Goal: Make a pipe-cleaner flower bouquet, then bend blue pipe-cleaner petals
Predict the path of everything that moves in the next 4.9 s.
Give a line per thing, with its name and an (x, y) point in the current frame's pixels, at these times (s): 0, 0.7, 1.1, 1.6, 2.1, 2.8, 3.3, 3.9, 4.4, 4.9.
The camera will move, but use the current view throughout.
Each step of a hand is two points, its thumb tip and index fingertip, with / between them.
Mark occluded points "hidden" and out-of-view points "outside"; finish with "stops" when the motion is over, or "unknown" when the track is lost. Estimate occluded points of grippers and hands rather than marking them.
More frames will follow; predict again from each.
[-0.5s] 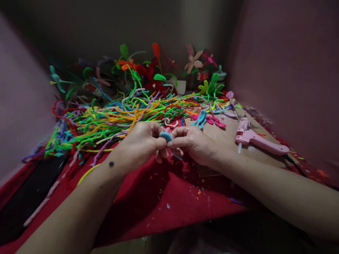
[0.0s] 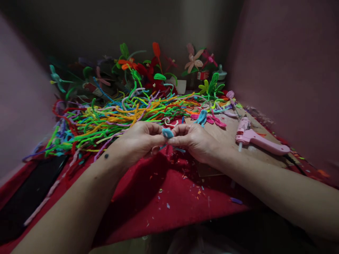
light blue pipe-cleaner petal: (168, 134) (170, 137) (171, 134) (170, 137) (176, 124) (181, 120) (186, 114) (180, 119) stops
left hand: (169, 141)/(166, 143) (172, 131)/(167, 137) (174, 132)/(172, 133) (174, 130)/(170, 138) (174, 135)/(170, 140) (184, 135)/(178, 139) (185, 141)/(178, 149) (181, 134)/(177, 127) (174, 130)/(174, 128) (175, 129)/(175, 130)
right hand: (168, 145)/(175, 141) (167, 143)/(172, 146) (168, 141)/(177, 147) (169, 143)/(177, 148) (170, 131)/(182, 136) (174, 124)/(179, 128) (178, 119)/(184, 124) (177, 125)/(183, 129) (175, 127)/(179, 131) (176, 127)/(182, 132)

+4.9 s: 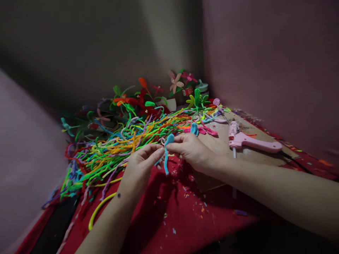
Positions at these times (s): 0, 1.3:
left hand: (166, 152)/(167, 152) (173, 156)/(170, 165)

